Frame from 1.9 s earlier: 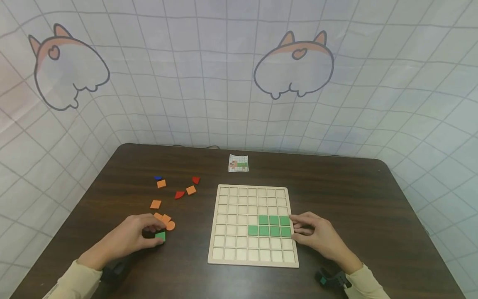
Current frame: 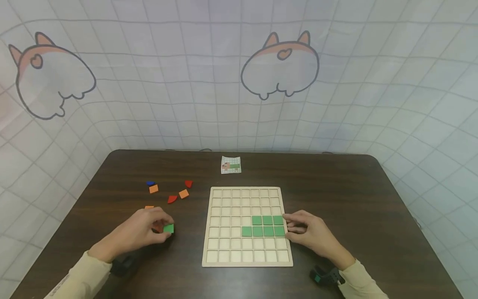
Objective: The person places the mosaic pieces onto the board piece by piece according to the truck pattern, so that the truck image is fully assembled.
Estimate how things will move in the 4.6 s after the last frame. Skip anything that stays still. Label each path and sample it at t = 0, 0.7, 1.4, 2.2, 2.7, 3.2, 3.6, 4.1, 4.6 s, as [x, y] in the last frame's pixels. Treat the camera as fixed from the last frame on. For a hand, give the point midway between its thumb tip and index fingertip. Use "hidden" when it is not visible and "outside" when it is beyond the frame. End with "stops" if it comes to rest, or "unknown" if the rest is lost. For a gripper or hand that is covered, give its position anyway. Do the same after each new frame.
green square mosaic tile: [169, 228] [197, 215] [228, 210] [246, 219] stops
left hand: [174, 227] [201, 214] [231, 208] [248, 217] [249, 217] [249, 216] [228, 205] [197, 196] [188, 192]

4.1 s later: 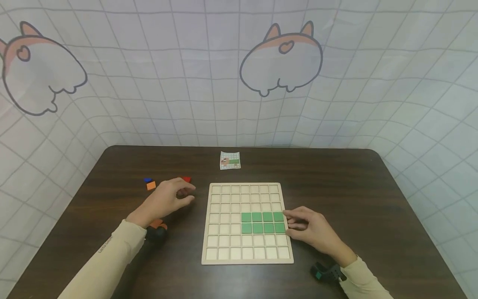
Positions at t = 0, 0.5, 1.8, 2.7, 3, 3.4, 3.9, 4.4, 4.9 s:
orange square mosaic tile: [183, 190] [182, 190] [192, 194] [215, 208] [222, 216] [230, 226] [235, 228] stops
left hand: [196, 193] [187, 189] [194, 193] [218, 207] [224, 215] [231, 222] [237, 225] stops

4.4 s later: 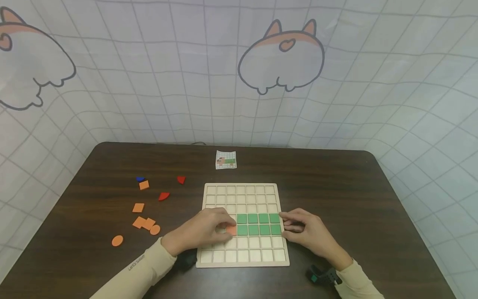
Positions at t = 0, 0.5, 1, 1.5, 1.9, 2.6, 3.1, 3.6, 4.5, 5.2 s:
left hand: [233, 227] [233, 226] [232, 226] [221, 224] [202, 220] [171, 215] [157, 217] [154, 220] [157, 219] [160, 216]

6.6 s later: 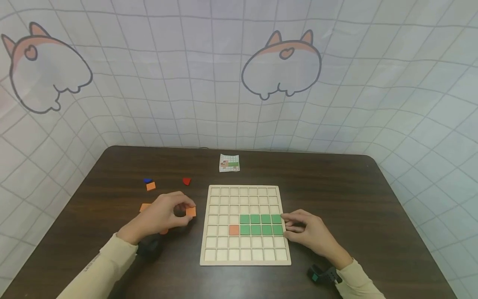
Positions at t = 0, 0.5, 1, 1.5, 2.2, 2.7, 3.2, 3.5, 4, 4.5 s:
orange square mosaic tile: [190, 212] [206, 210] [216, 212] [228, 214] [234, 219] stops
left hand: [193, 212] [208, 210] [220, 211] [231, 214] [236, 217] [237, 217] [237, 217] [237, 217] [232, 215] [210, 211]

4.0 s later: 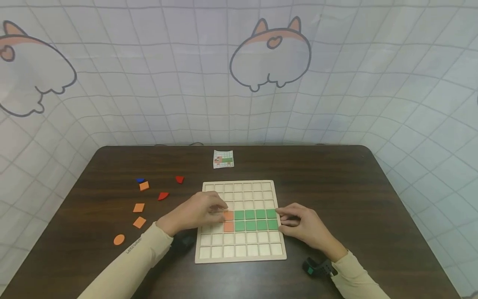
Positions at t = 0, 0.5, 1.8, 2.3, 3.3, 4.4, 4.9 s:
orange square mosaic tile: [140, 223] [140, 223] [140, 223] [139, 223] [145, 217] [172, 205] [186, 200]
left hand: [226, 212] [204, 208] [149, 214] [146, 218] [152, 215] [176, 203] [189, 199]

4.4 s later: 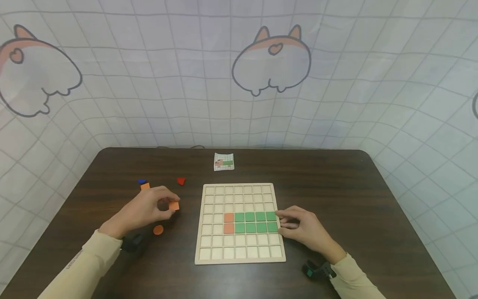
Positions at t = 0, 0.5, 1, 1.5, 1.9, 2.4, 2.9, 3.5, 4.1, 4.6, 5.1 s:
orange square mosaic tile: [174, 206] [188, 202] [200, 199] [212, 200] [222, 204] [228, 207] stops
left hand: [178, 204] [191, 201] [204, 198] [216, 200] [226, 203] [231, 206] [232, 206] [233, 206] [224, 202] [196, 195] [174, 188]

